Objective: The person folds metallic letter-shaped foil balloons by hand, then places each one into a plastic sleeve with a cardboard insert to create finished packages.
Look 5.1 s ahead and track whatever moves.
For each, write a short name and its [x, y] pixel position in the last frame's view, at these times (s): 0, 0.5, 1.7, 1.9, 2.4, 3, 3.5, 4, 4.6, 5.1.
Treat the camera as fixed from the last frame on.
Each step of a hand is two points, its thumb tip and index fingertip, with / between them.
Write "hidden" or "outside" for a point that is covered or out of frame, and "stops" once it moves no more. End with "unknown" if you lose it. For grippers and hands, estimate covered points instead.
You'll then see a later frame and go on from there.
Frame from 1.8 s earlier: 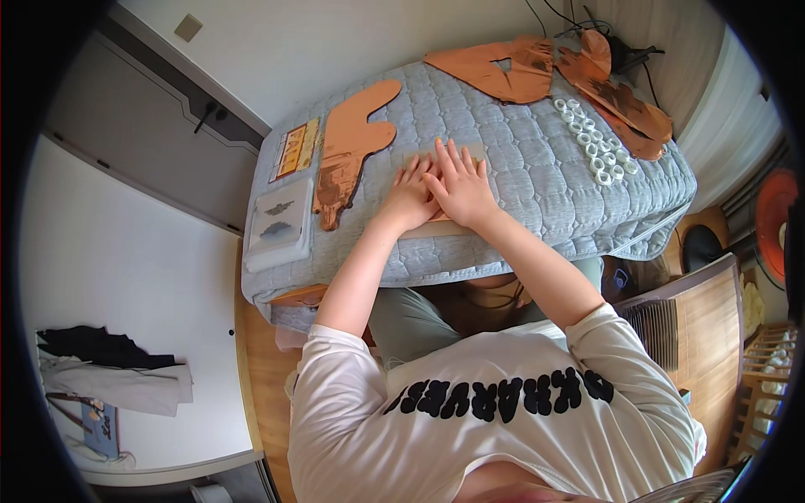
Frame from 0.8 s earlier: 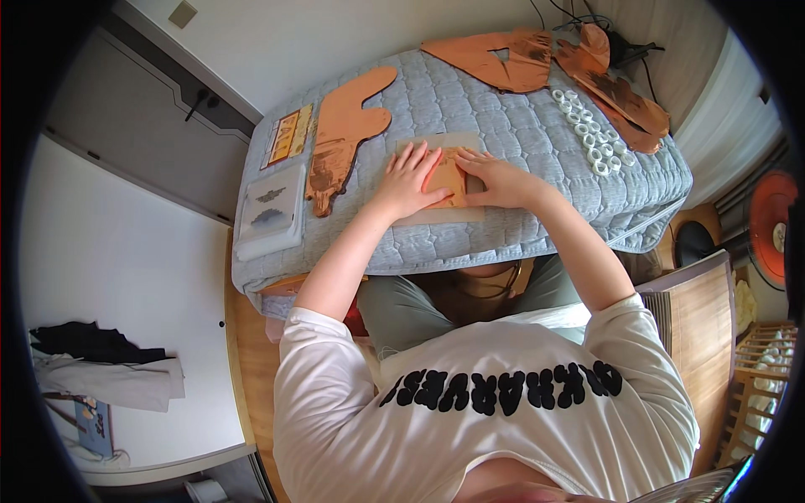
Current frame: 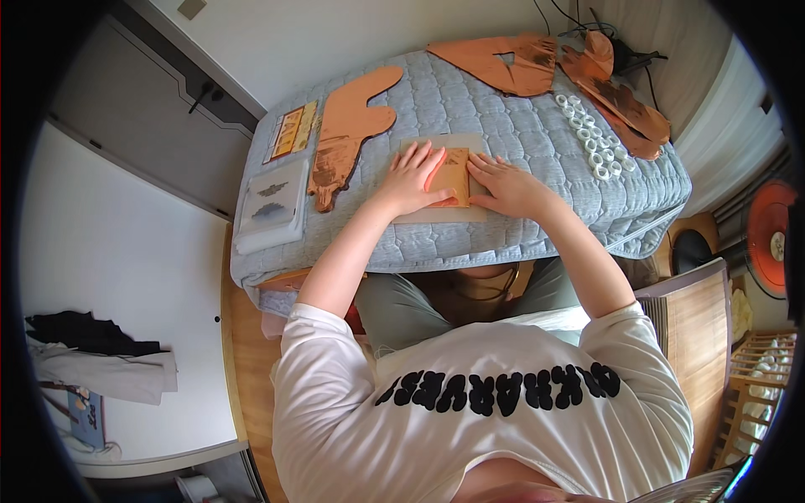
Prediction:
clear sleeve with folded copper foil balloon and cardboard insert: [441, 179] [427, 179] [422, 186] [423, 186] [434, 202] [468, 232] [471, 229] [475, 213] [475, 185] [474, 186]
left hand: [449, 198]/[441, 148] [451, 194]/[439, 149] [449, 185]/[442, 151] [451, 186]/[444, 152] [457, 213]/[462, 173] [486, 255]/[504, 206] [491, 253]/[514, 208] [497, 237]/[519, 198] [494, 206]/[507, 156] [492, 202]/[507, 164]
right hand: [474, 200]/[470, 160] [455, 197]/[454, 164] [468, 203]/[460, 189] [466, 204]/[459, 190] [491, 229]/[493, 231] [504, 242]/[488, 240] [507, 243]/[494, 240] [511, 243]/[515, 232] [513, 222]/[510, 202] [515, 220]/[510, 200]

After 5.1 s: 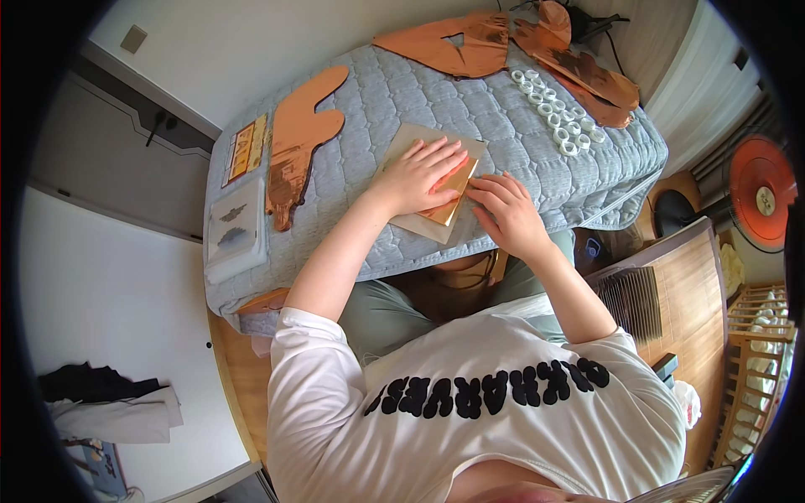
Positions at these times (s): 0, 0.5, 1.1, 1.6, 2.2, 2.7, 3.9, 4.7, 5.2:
left hand: [454, 194]/[465, 152] [453, 198]/[451, 133] [403, 144]/[404, 108] [402, 147]/[410, 130] [425, 172]/[427, 142] [432, 178]/[427, 142] [438, 172]/[432, 135] [439, 177]/[428, 138] [445, 174]/[436, 136]
right hand: [480, 211]/[471, 191] [470, 225]/[466, 191] [452, 238]/[448, 197] [445, 239]/[440, 191] [444, 242]/[440, 191] [447, 229]/[438, 198] [450, 243]/[432, 212] [379, 298]/[375, 279] [386, 268]/[382, 258]

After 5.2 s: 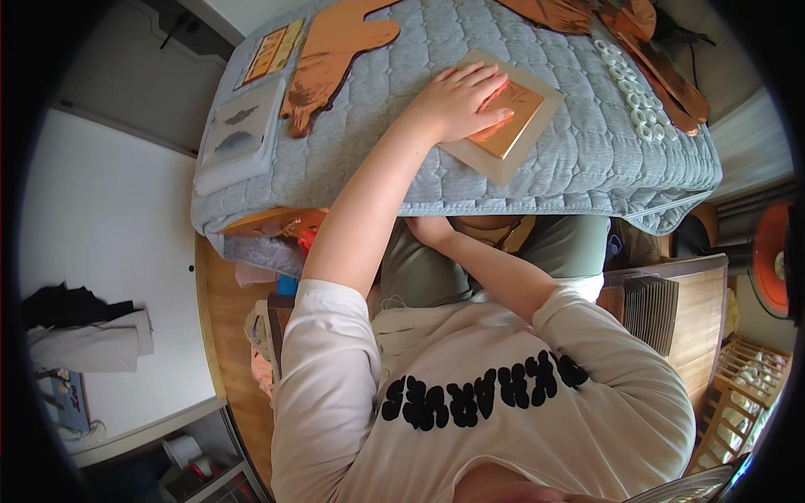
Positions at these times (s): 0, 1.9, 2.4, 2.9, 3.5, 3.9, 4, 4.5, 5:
right hand: [402, 211]/[399, 199] [420, 253]/[420, 249] [417, 244]/[418, 227] [422, 250]/[428, 233] [420, 248]/[420, 226] [423, 262]/[428, 238] [425, 264]/[428, 237] stops

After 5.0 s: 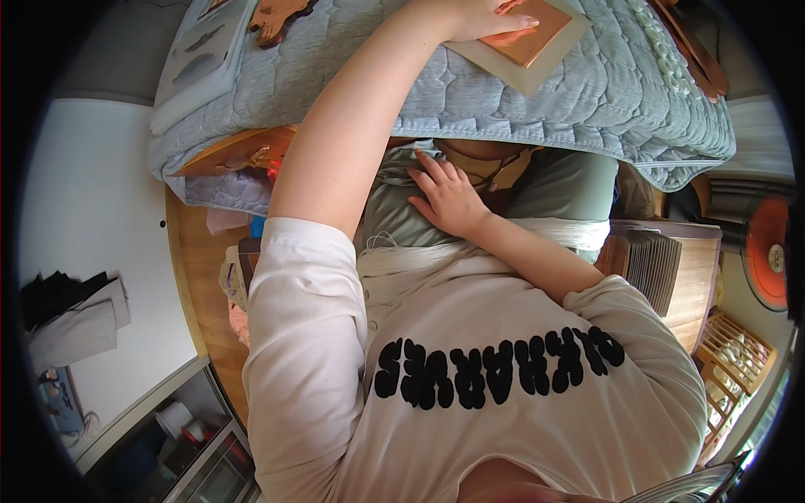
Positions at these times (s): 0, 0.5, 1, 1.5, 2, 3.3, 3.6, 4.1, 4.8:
clear sleeve with folded copper foil balloon and cardboard insert: [521, 29] [504, 29] [491, 29] [489, 26] [497, 32] [512, 37] stops
left hand: [532, 18]/outside [515, 29]/outside [500, 50]/outside [485, 27]/outside [495, 33]/outside [521, 73]/[516, 2] unknown
right hand: [413, 200]/[412, 168] [396, 182]/[398, 151] [395, 179]/[401, 156] [720, 87]/[710, 89] [702, 42]/[702, 43] [619, 72]/[617, 65] [594, 46]/[597, 40] [597, 70]/[590, 53] [588, 47]/[595, 44]

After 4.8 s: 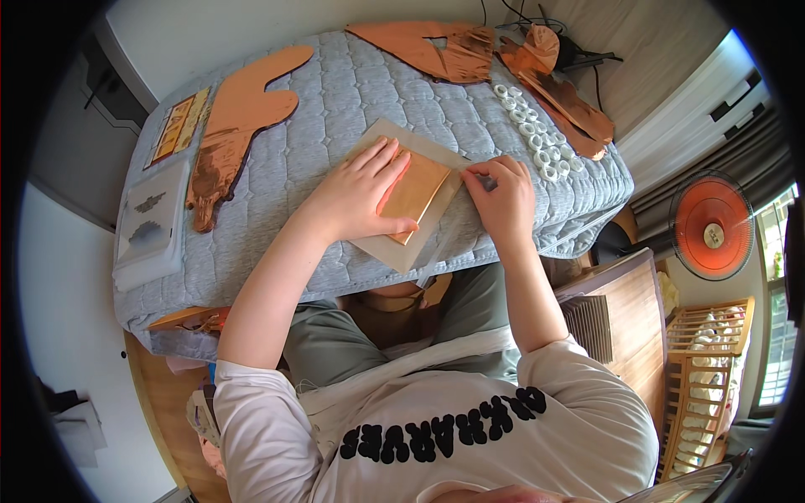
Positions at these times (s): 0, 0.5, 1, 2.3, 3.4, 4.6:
clear sleeve with folded copper foil balloon and cardboard insert: [401, 194] [403, 194] [403, 194] [374, 147] [380, 147] [388, 216]
right hand: [468, 177]/[474, 171] [454, 201]/[460, 175] [427, 204]/[440, 159] [402, 216]/[397, 211] [435, 188]/[435, 190] [461, 265]/[462, 247]

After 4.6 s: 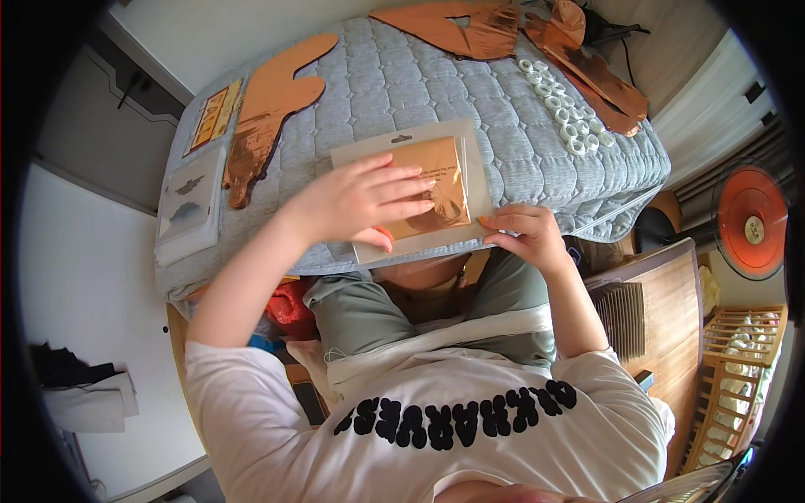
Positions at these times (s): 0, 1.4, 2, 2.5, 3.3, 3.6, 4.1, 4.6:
clear sleeve with folded copper foil balloon and cardboard insert: [413, 190] [412, 198] [415, 203] [412, 202] [431, 201] [434, 188] [428, 183] [428, 183]
left hand: [384, 255]/[430, 211] [375, 270]/[373, 259] [365, 266]/[360, 252] [360, 260]/[356, 243] [302, 330]/[293, 316] [325, 390]/[294, 387] stops
right hand: [486, 240]/[486, 221] [493, 234]/[495, 234] [494, 237]/[499, 242] [494, 233]/[496, 235] [508, 233]/[502, 235] [506, 231]/[499, 231] [501, 229]/[494, 227] [499, 229]/[492, 226]

